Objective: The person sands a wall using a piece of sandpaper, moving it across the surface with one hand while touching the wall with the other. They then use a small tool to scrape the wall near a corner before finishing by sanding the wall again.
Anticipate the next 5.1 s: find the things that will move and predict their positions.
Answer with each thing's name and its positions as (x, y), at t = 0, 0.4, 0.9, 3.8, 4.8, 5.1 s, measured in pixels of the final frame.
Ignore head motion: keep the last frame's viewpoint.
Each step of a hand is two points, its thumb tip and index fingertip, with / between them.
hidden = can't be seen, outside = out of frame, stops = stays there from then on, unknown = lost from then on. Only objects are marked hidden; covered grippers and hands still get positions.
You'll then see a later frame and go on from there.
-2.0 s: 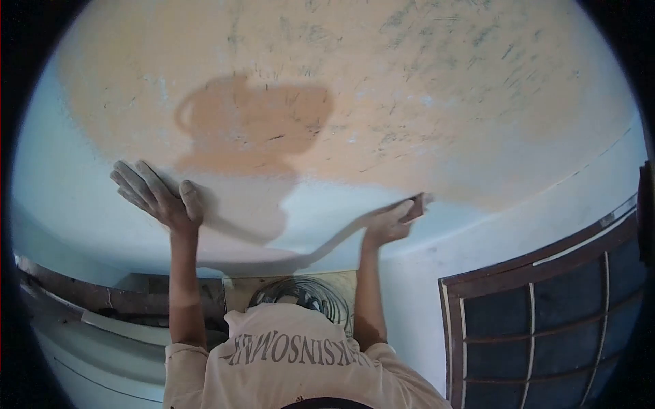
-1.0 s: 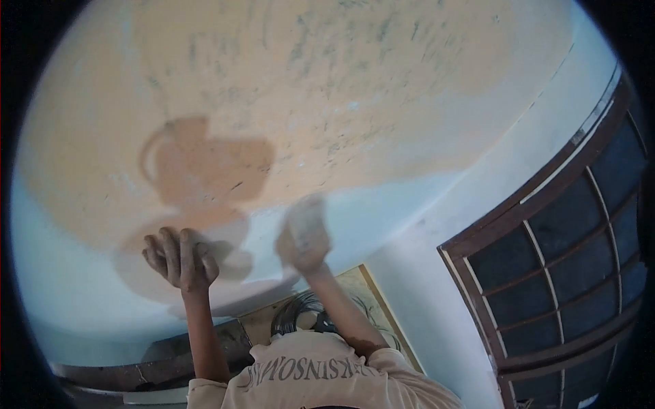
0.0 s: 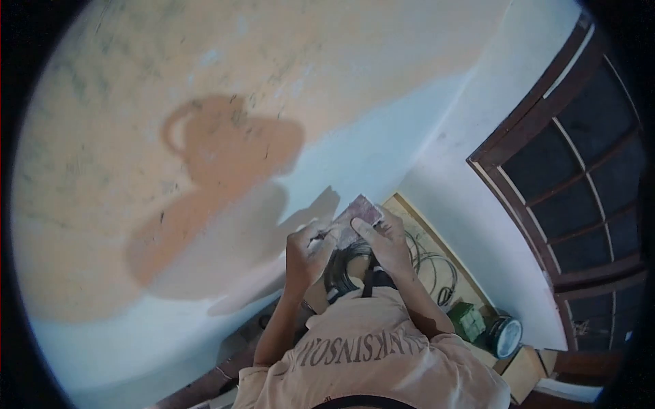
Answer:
folded piece of sandpaper: (358, 215) (338, 207) (333, 201) hidden hidden (372, 129)
left hand: (333, 236)/(330, 222) (335, 228)/(343, 220) (323, 222)/(343, 213) unknown
right hand: (354, 222)/(349, 211) (337, 222)/(341, 197) (335, 221)/(336, 192) unknown

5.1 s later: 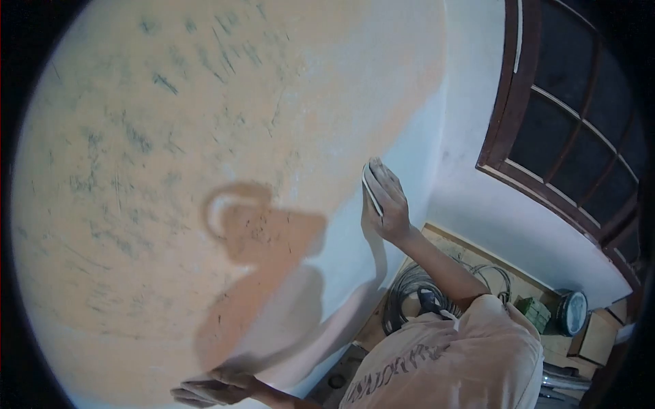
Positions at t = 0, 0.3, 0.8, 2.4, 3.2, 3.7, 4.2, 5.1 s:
folded piece of sandpaper: (372, 190) (376, 171) (372, 178) (373, 191) hidden hidden (442, 87) (440, 86)
left hand: (212, 375)/(179, 383) (219, 376)/(179, 384) (222, 373)/(190, 372) (247, 369)/(227, 355) unknown
right hand: (371, 190)/(366, 170) (378, 175)/(374, 156) (360, 198)/(357, 185) (381, 182)/(379, 167) unknown

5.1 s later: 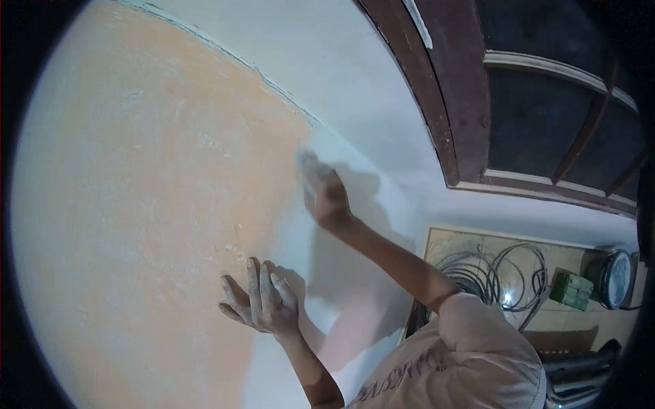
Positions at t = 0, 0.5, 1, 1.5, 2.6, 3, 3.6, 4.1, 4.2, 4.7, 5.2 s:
folded piece of sandpaper: (306, 169) (302, 137) (271, 113) (337, 149) (303, 133) (323, 141) (310, 145) (291, 148) (335, 169) (331, 157) (303, 184)
right hand: (311, 172)/(308, 149) (297, 152)/(292, 128) (292, 136)/(283, 110) (325, 152)/(323, 129) (311, 144)/(309, 122) (321, 152)/(317, 132) (316, 162)/(312, 141) (304, 168)/(297, 144) (327, 177)/(323, 156) (326, 167)/(323, 148) (316, 172)/(309, 152)

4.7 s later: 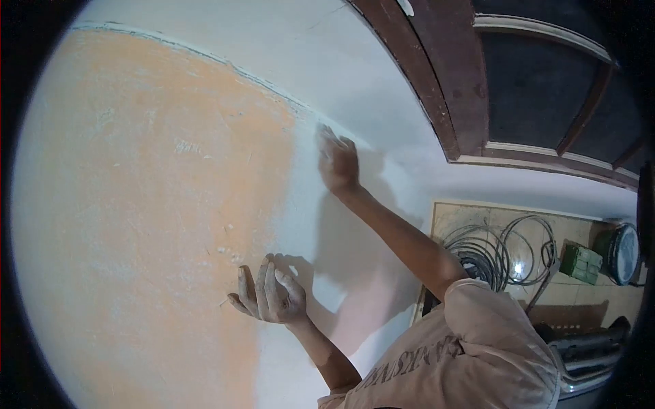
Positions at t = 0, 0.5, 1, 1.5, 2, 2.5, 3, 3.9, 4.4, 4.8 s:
folded piece of sandpaper: (324, 141) (299, 171) (299, 146) (301, 138) (301, 153) (300, 135) (316, 269) (354, 368) (370, 379) (389, 379)
left hand: (272, 272)/(273, 264) (273, 269)/(274, 261) (274, 270)/(274, 264) (274, 269)/(277, 263) (275, 271)/(276, 263) (276, 272)/(275, 265) (281, 313)/(263, 303) (354, 375)/(360, 370) (366, 382)/(373, 381) (386, 383)/(391, 377)
right hand: (321, 152)/(316, 133) (311, 158)/(301, 139) (298, 170)/(291, 143) (300, 158)/(293, 135) (299, 167)/(291, 142) (301, 153)/(288, 137) (323, 261)/(308, 253) (370, 375)/(370, 366) (392, 394)/(403, 363) (402, 391)/(412, 366)

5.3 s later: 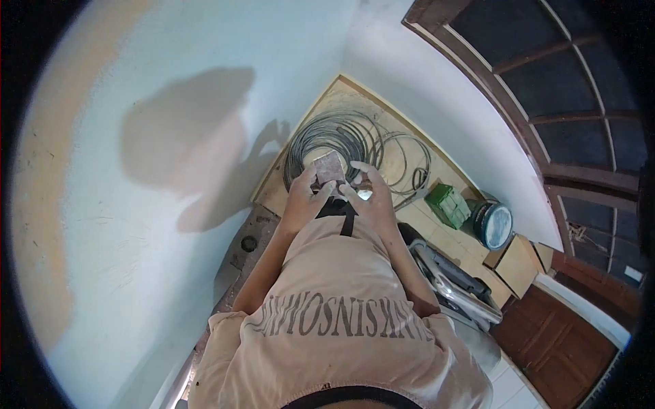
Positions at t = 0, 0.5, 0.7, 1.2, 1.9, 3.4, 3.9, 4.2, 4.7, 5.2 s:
folded piece of sandpaper: (330, 169) (375, 208) (373, 214) (361, 205) (345, 208) (299, 181) (94, 314) hidden hidden hidden
left hand: (332, 184)/(329, 161) (362, 221)/(371, 185) (360, 231)/(363, 190) (341, 219)/(339, 194) (342, 228)/(333, 190) (307, 189)/(308, 186) (95, 319)/(82, 300) unknown
right hand: (345, 188)/(352, 168) (375, 231)/(411, 192) (378, 227)/(401, 191) (370, 220)/(367, 215) (350, 236)/(377, 185) (352, 218)/(348, 202) (373, 191)/(369, 178) (367, 192)/(361, 180) (339, 200)/(335, 188) (360, 194)/(358, 186)

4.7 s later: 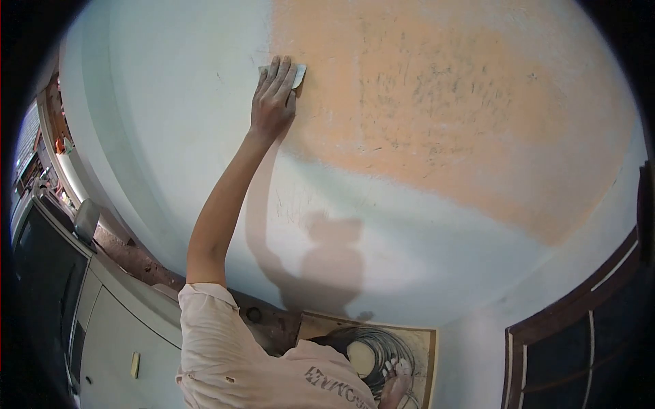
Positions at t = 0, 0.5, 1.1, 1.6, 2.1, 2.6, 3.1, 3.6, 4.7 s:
folded piece of sandpaper: (283, 76) (284, 75) (286, 75) (288, 76) (292, 77) (288, 80) (319, 94) (339, 103) (342, 116)
left hand: (287, 89)/(295, 64) (289, 92)/(299, 64) (289, 91)/(301, 66) (288, 89)/(293, 67) (292, 89)/(300, 66) (291, 91)/(298, 69) (327, 106)/(326, 87) (347, 112)/(355, 96) (329, 124)/(349, 111)
right hand: (398, 366)/(401, 360) (405, 377)/(406, 374) (411, 352)/(412, 349) (410, 357)/(411, 356) (375, 393)/(377, 392) (345, 402)/outside (340, 400)/(342, 408) outside outside

